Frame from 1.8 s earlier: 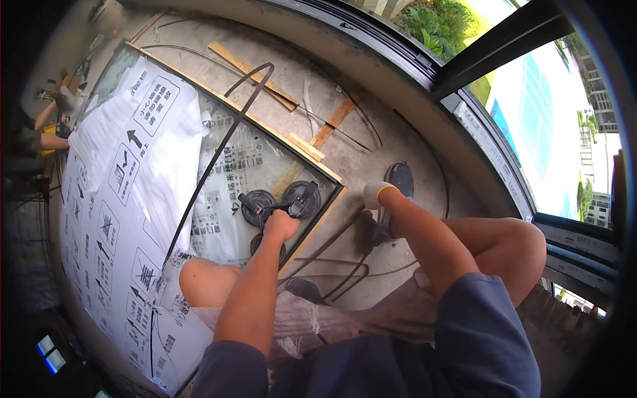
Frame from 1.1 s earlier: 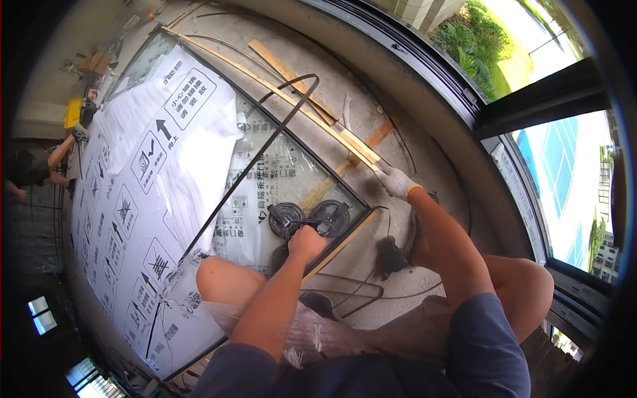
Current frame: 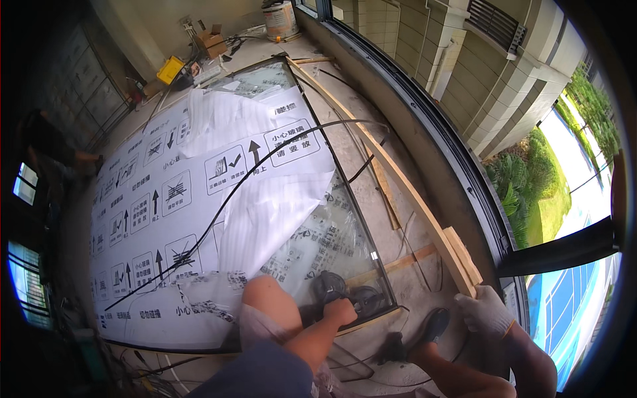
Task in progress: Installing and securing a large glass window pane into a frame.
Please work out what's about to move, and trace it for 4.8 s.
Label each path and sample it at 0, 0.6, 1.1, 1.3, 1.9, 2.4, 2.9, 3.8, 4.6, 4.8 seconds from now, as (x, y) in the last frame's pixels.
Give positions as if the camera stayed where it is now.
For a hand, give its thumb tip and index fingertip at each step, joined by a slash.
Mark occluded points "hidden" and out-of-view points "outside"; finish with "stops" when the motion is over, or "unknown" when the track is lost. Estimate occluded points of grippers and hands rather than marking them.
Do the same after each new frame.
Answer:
long wooden plank with end block: (366, 137) (321, 105) (385, 155) (401, 164) (419, 180) (455, 112) (342, 136) (316, 184) outside outside
black packing strap: (294, 136) (242, 130) (279, 156) (278, 148) (290, 138) (198, 98) (269, 70) (143, 143) hidden hidden
left hand: (350, 313)/(346, 311) (352, 314)/(349, 313) (353, 312)/(349, 310) (350, 312)/(347, 309) (430, 198)/(440, 211) (480, 154)/(481, 154) (175, 86)/(214, 87) (104, 67)/(98, 76) unknown
right hand: (455, 298)/(457, 308) (355, 174)/(359, 181) (475, 297)/(480, 304) (495, 310)/(501, 317) (527, 358)/(532, 357) (530, 357)/(537, 351) (530, 344)/(538, 340) (546, 358)/(550, 355) unknown

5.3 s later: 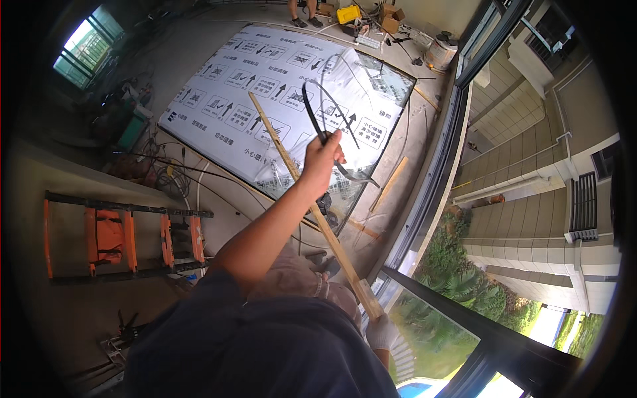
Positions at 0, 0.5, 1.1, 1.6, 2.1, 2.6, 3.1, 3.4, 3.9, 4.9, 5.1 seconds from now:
long wooden plank with end block: (311, 202) (278, 215) (240, 152) (254, 123) (305, 137) (258, 142) (187, 181) (160, 184) (181, 174) stops
black packing strap: (317, 127) (283, 157) (514, 175) (427, 330) (322, 323) hidden hidden hidden hidden hidden hidden
left hand: (337, 133)/(335, 148) (242, 132)/(250, 135) (528, 247)/(512, 257) (249, 385)/(261, 388) (291, 280)/(305, 279) (278, 210)/(276, 187) (212, 194)/(206, 195) (174, 187)/(172, 193) (172, 240)/(161, 233) (244, 259)/(250, 261) (232, 245)/(240, 252)
right hand: (373, 320)/(378, 320) (354, 311)/(361, 310) (308, 280)/(316, 278) (288, 282)/(300, 279) (295, 301)/(306, 302) (319, 319)/(325, 323) (273, 252)/(282, 250) (212, 223)/(223, 224) (239, 234)/(246, 237) (329, 291)/(330, 294) (324, 287)/(324, 292)

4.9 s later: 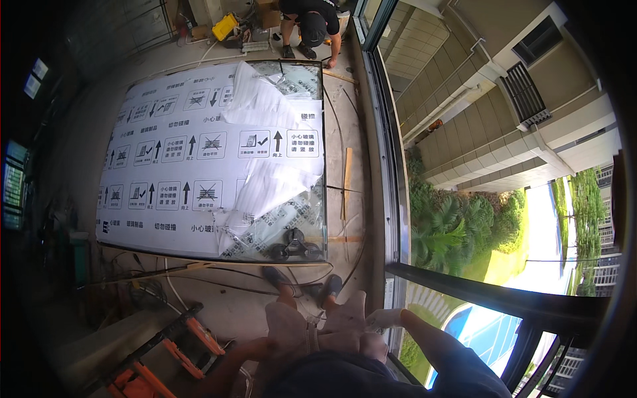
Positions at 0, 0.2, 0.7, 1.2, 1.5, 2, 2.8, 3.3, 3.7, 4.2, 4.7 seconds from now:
short wooden board: (345, 183) (345, 183) (345, 183) (345, 183) (345, 183) (350, 178) (347, 166) (340, 162) (334, 157) (341, 152) (341, 141)
left hand: (272, 353)/(277, 349) (254, 351)/(264, 350) (247, 354)/(261, 355) (299, 257)/(292, 255) (307, 257)/(299, 245) (302, 258)/(297, 246) (302, 258)/(297, 250) (303, 258)/(297, 254) (303, 266)/(297, 265) (309, 268)/(298, 271) (312, 261)/(299, 267)
right hand: (364, 333)/(365, 332) (362, 338)/(362, 340) (354, 334)/(364, 334) (352, 182)/(357, 185) (347, 183)/(354, 185) (347, 186)/(353, 187) (343, 165)/(350, 163) (344, 170)/(348, 165) (340, 162)/(341, 158) (335, 148)/(334, 146) (332, 139)/(330, 136)

